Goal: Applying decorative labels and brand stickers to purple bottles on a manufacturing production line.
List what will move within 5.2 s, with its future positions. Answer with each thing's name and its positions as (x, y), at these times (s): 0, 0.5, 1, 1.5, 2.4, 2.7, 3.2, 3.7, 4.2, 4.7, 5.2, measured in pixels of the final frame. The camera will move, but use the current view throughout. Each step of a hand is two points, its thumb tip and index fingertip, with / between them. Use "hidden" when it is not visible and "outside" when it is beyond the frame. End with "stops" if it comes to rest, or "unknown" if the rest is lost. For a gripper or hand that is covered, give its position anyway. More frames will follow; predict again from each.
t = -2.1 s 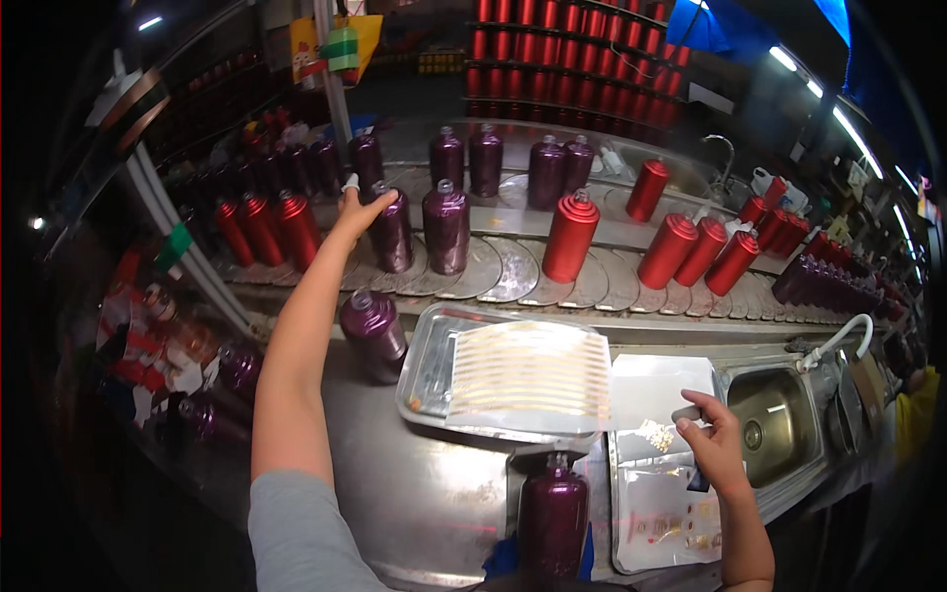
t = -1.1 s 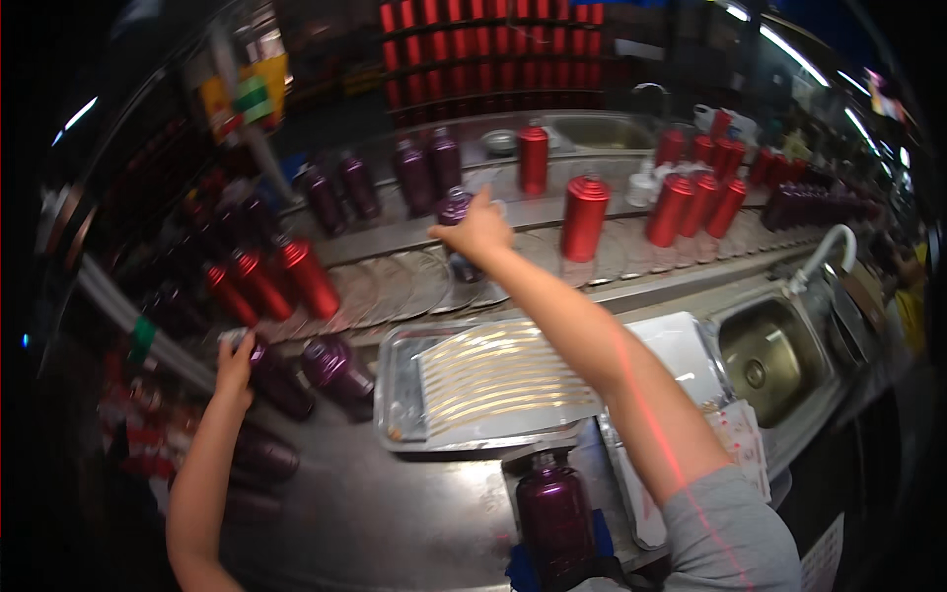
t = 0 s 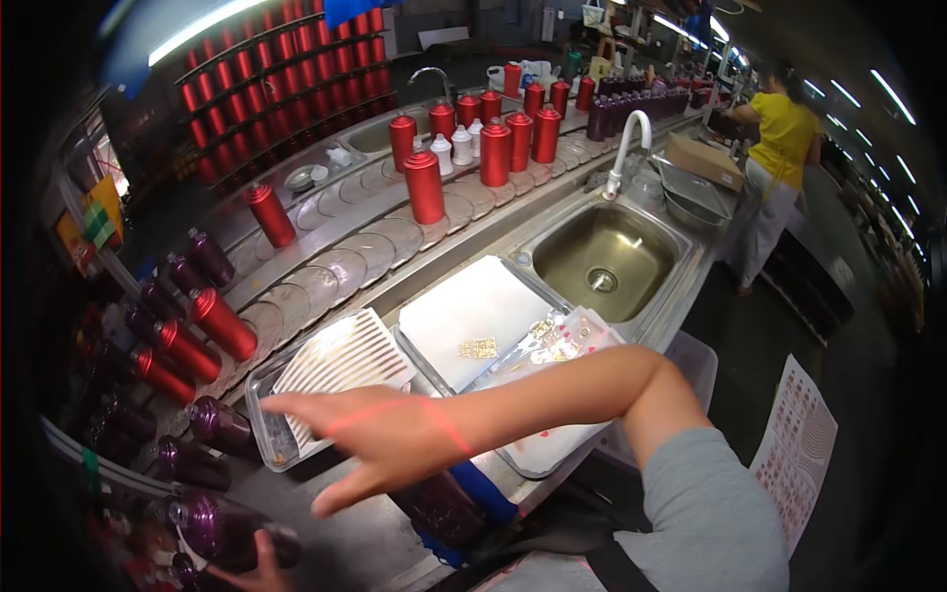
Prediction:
purple glossy bottle: (237, 533) (231, 563) stops
small gold-lettered decal: (476, 349) (476, 349) (476, 349) (477, 343) (423, 489) (413, 476) stops
small dark blue squeegee: (443, 327) (599, 375) (566, 365) (537, 351) hidden hidden hidden hidden hidden hidden hidden
left hand: (249, 532)/(198, 532) (238, 546)/(212, 567) (315, 565)/(277, 553) (433, 487)/(372, 456) (399, 494)/(373, 460) (418, 485)/(370, 454) (412, 484)/(372, 454) (412, 483)/(371, 454) (422, 488)/(374, 457) (412, 488)/(373, 457) (412, 486)/(378, 455)
right hand: (337, 501)/(282, 396) (541, 340)/(538, 336) (524, 341)/(523, 336) (499, 334)/(496, 323) (444, 481)/(438, 464) (424, 468)/(419, 451) (435, 464)/(411, 444) (436, 471)/(410, 451) (426, 462)/(425, 424) (428, 452)/(422, 423) (430, 468)/(421, 427)

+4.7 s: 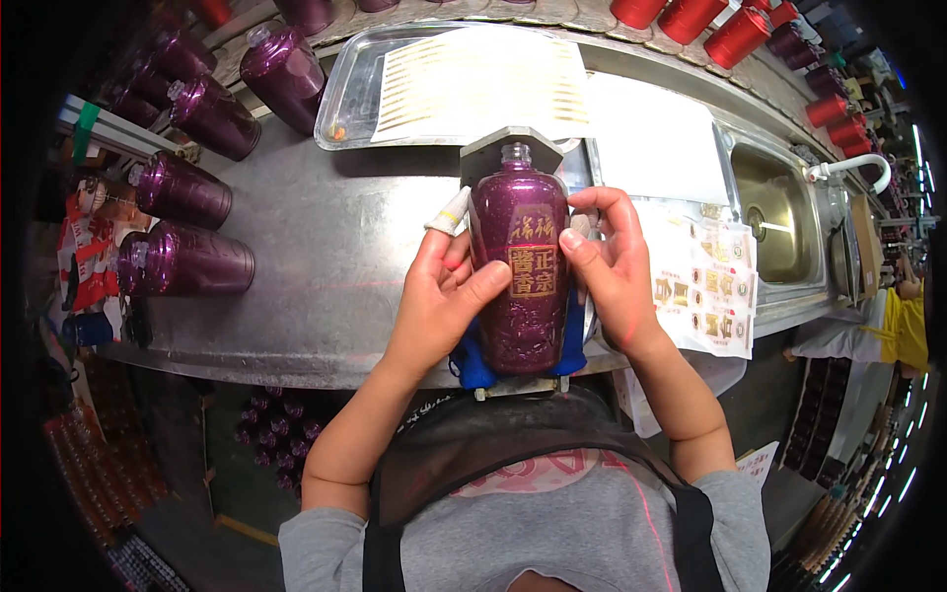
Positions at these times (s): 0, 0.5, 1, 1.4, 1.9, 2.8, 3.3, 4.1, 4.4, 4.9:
small dark blue squeegee: hidden hidden hidden (643, 215) (537, 165) (547, 354) (622, 193) (533, 350) (543, 362) (665, 221)
left hand: (508, 270)/(472, 199) (511, 268)/(480, 200) (510, 267)/(479, 200) (532, 303)/(477, 204) (529, 305)/(473, 210) (513, 276)/(486, 209) (543, 305)/(551, 258) (460, 335)/(456, 275) (527, 400)/(468, 267) (523, 362)/(462, 241)
right hand: (561, 240)/(574, 201) (551, 261)/(573, 205) (549, 263)/(574, 204) (660, 188)/(642, 187) (551, 181)/(547, 150) (560, 352)/(553, 338) (614, 201)/(631, 190) (551, 351)/(542, 347) (557, 352)/(556, 328) (659, 214)/(657, 195)

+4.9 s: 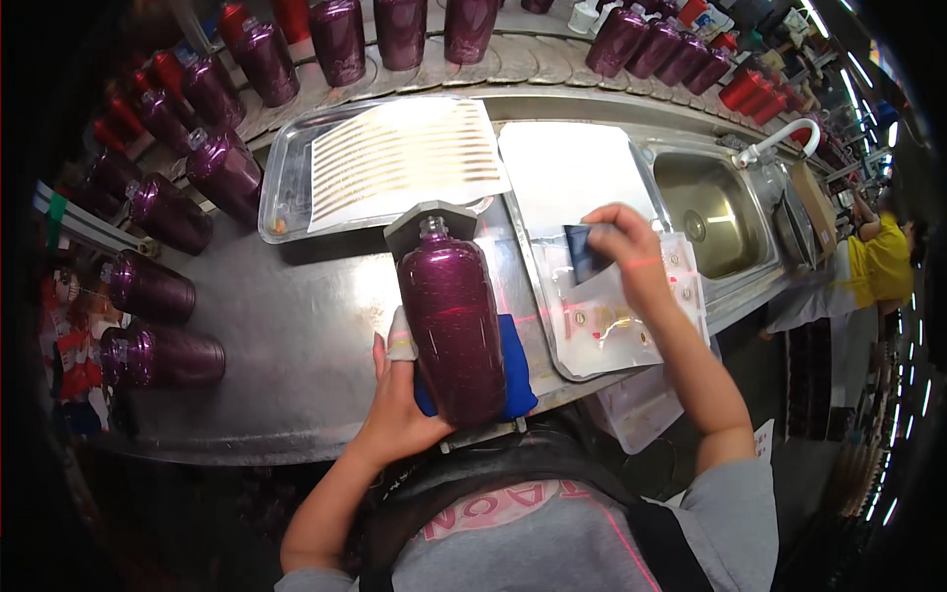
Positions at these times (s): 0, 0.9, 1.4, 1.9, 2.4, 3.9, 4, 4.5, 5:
small dark blue squeegee: (587, 252) (606, 199) (706, 157) (836, 353) (733, 383) hidden (699, 272) (696, 239) (714, 235)
white paper sheet: (573, 175) (570, 163) (661, 138) (799, 316) hidden hidden hidden hidden hidden
large gold brand decal with green seal: hidden hidden (623, 241) (623, 241) (623, 241) (620, 259) (661, 258) (677, 230) (691, 204)
left hand: (478, 410)/(402, 310) (487, 410)/(433, 318) (478, 410)/(426, 324) (469, 410)/(404, 326) (473, 401)/(407, 310) (481, 403)/(401, 312) (479, 404)/(399, 314) (479, 410)/(401, 321) (490, 405)/(411, 310)
right hand: (580, 247)/(576, 229) (608, 154)/(605, 153) (741, 129)/(741, 127) (862, 339)/(858, 340) (754, 358)/(758, 360) (649, 260)/(652, 256) (683, 233)/(682, 229) (695, 221)/(696, 222) (720, 188)/(722, 188)

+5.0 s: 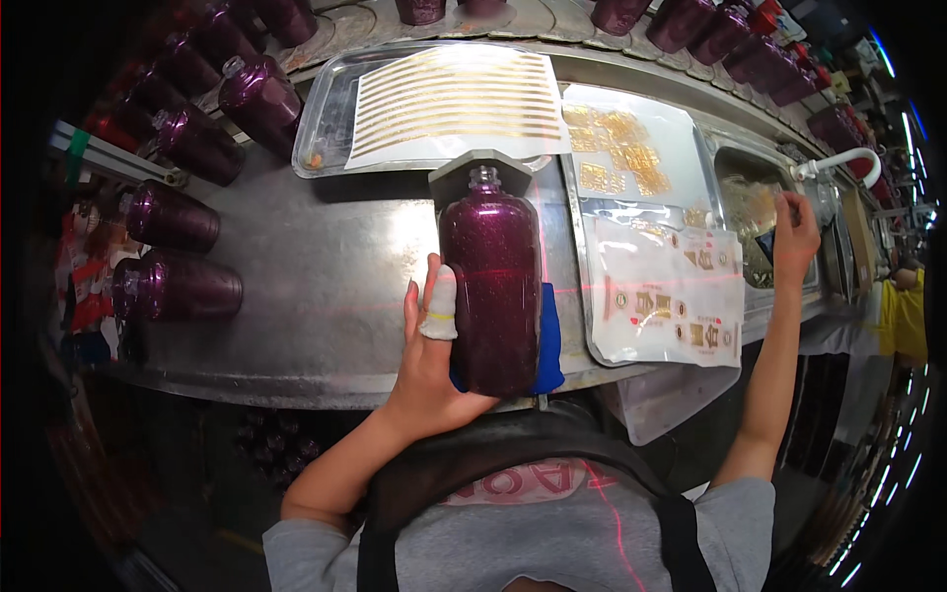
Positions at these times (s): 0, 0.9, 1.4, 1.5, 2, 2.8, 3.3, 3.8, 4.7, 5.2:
small dark blue squeegee: (767, 244) (603, 296) (591, 283) (591, 281) (712, 291) (643, 394) (583, 297) (574, 296) (563, 296) (567, 303)
large gold brand decal with green seal: (750, 207) (515, 298) (507, 289) (508, 288) (635, 262) (533, 380) (507, 301) (508, 299) (504, 298) (498, 297)
left hand: (513, 378)/(447, 267) (490, 392)/(438, 256) (499, 359)/(443, 254) (493, 368)/(439, 256) (499, 373)/(449, 272) (498, 382)/(445, 273) (502, 369)/(443, 263) (500, 372)/(442, 266) unknown
right hand: (781, 198)/(782, 198) (540, 217)/(543, 213) (526, 205)/(526, 200) (526, 201)/(527, 197) (698, 202)/(698, 194) (589, 307)/(594, 290) (517, 225)/(520, 217) (517, 221)/(522, 217) (511, 223)/(515, 216) (527, 218)/(532, 198)

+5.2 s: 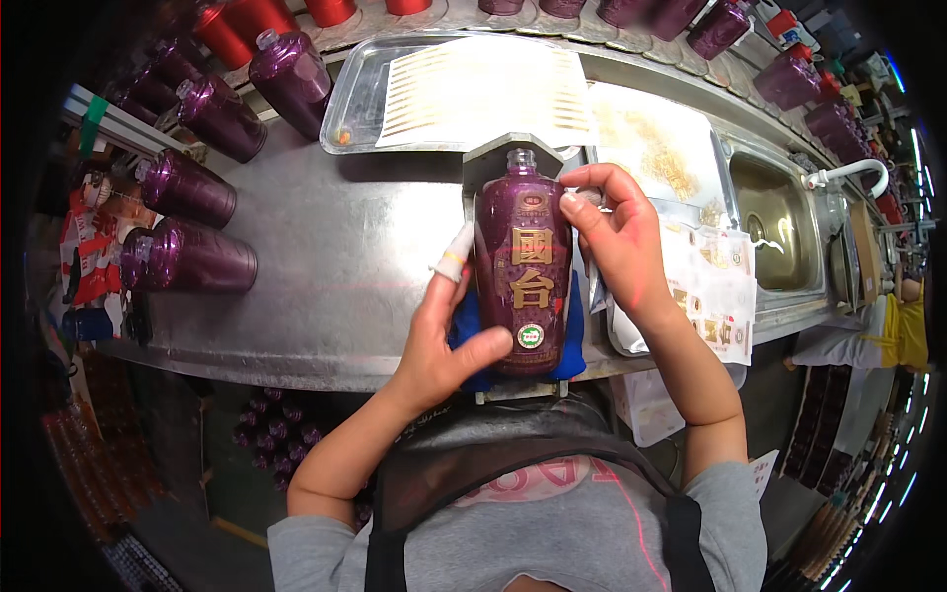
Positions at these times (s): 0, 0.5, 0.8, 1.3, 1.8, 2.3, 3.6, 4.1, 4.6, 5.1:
small dark blue squeegee: (596, 286) (585, 277) (585, 277) (594, 324) hidden hidden hidden hidden (592, 366) hidden
left hand: (516, 330)/(469, 227) (520, 253)/(476, 186) (521, 252)/(480, 188) (516, 247)/(479, 186) (521, 196)/(511, 171) (511, 193)/(507, 171) (515, 193)/(512, 171) (518, 190)/(511, 170) (512, 303)/(477, 238) (516, 297)/(483, 237)
right hand: (561, 200)/(564, 182) (529, 203)/(552, 183) (533, 199)/(550, 181) (553, 252)/(570, 193) (536, 199)/(548, 177) (542, 192)/(548, 183) (537, 197)/(543, 181) (538, 193)/(547, 180) (557, 287)/(568, 247) (546, 283)/(565, 248)

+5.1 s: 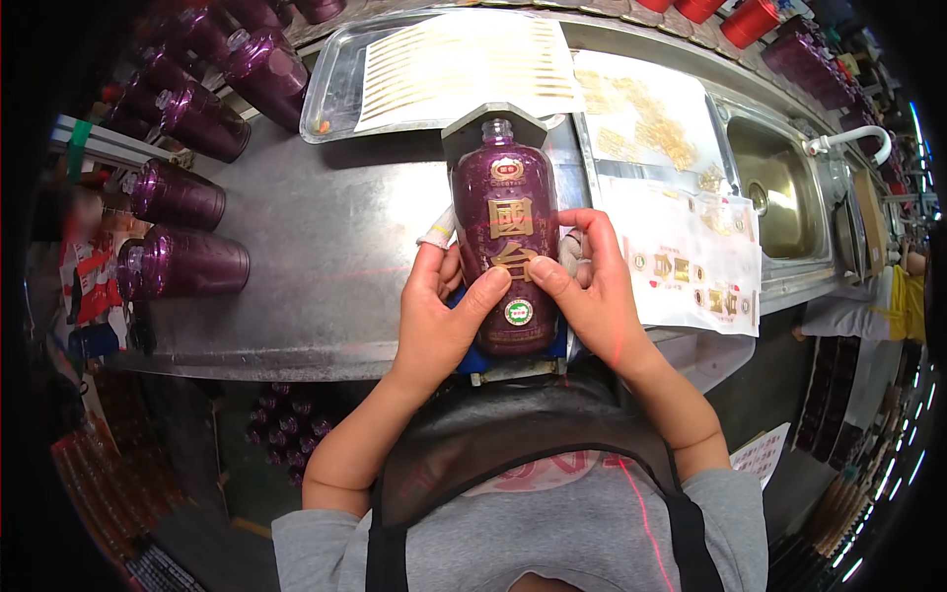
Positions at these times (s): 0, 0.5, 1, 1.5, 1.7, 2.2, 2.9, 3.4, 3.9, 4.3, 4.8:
small dark blue squeegee: hidden hidden hidden hidden hidden hidden (575, 369) (587, 384) (598, 380) (593, 383) (581, 386)
left hand: (504, 273)/(469, 213) (511, 272)/(479, 218) (510, 251)/(480, 208) (502, 221)/(479, 183) (500, 216)/(477, 174) (507, 195)/(482, 170) (516, 305)/(468, 227) (501, 330)/(460, 251) (470, 314)/(458, 253) (499, 326)/(467, 252) (515, 332)/(467, 249)
right hand: (536, 257)/(555, 219) (527, 259)/(559, 221) (536, 231)/(553, 214) (540, 210)/(552, 202) (533, 211)/(551, 200) (526, 200)/(554, 189) (527, 306)/(557, 246) (543, 322)/(564, 263) (558, 311)/(567, 255) (546, 320)/(564, 258) (532, 328)/(562, 264)

